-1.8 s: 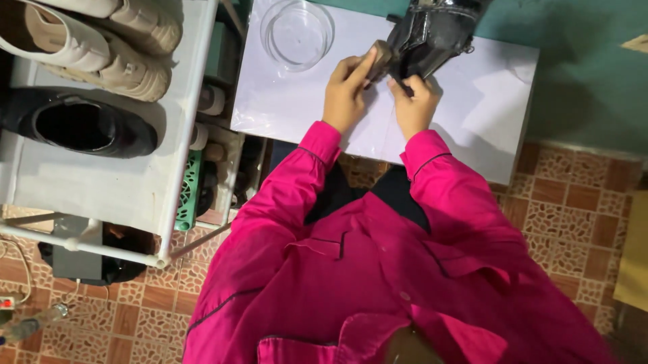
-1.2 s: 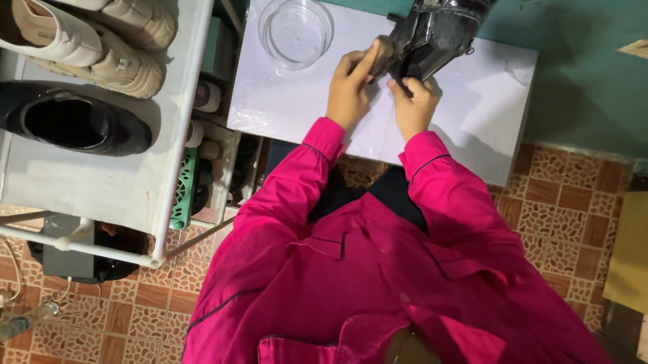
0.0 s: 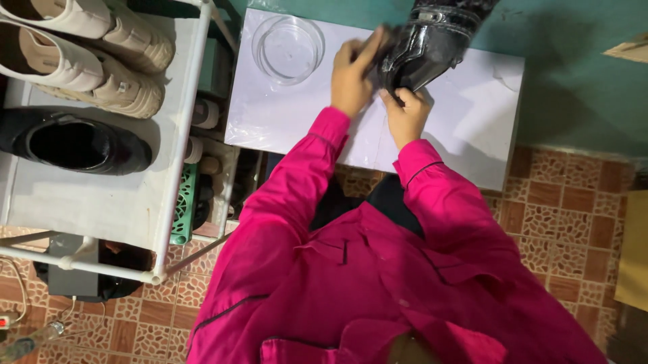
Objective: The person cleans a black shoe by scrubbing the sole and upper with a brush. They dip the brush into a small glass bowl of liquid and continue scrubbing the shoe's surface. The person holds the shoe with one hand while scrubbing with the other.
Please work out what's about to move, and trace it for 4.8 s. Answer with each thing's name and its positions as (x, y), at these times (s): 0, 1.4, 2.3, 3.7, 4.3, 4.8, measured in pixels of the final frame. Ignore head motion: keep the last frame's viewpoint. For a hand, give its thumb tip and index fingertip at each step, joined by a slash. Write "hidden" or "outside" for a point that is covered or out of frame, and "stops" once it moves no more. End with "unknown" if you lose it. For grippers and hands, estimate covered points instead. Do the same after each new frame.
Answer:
black leather shoe: (435, 38) (424, 40) (427, 41) (425, 38) (417, 34) (421, 30)
wooden shoe brush: (380, 45) (373, 66) (405, 26) (376, 77) (369, 68) outside
left hand: (372, 64)/(378, 29) (348, 84)/(373, 56) (377, 52)/(407, 18) (350, 89)/(382, 66) (343, 86)/(372, 55) (378, 34)/outside

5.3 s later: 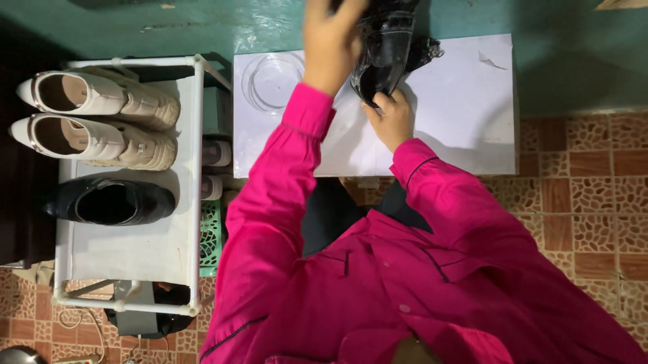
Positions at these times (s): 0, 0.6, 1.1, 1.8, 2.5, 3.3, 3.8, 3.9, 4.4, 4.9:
black leather shoe: (387, 38) (384, 38) (382, 37) (375, 38) (366, 33) (371, 19) (370, 22) (372, 31) (372, 35) (377, 18)
wooden shoe brush: (344, 4) (332, 14) (335, 21) hidden hidden (386, 30) (391, 44) (387, 67) (358, 78) (407, 34)
left hand: (345, 28)/outside (340, 17)/(333, 6) (344, 36)/outside outside unknown

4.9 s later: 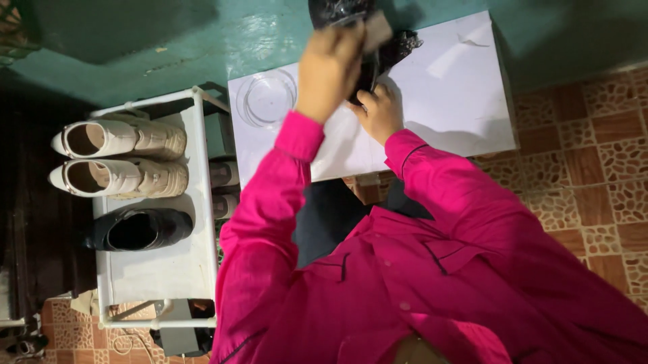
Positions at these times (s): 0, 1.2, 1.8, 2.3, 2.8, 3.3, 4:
black leather shoe: (349, 22) (336, 42) (331, 32) (352, 42) (354, 42) (357, 44) (360, 40)
wooden shoe brush: (372, 32) (408, 56) (389, 42) (310, 64) (328, 93) (322, 93) (317, 136)
left hand: (354, 51)/(358, 24) (399, 62)/(399, 55) (364, 64)/(365, 31) (321, 79)/(302, 61) (327, 106)/(319, 84) (318, 105)/(319, 80) (314, 143)/(314, 127)

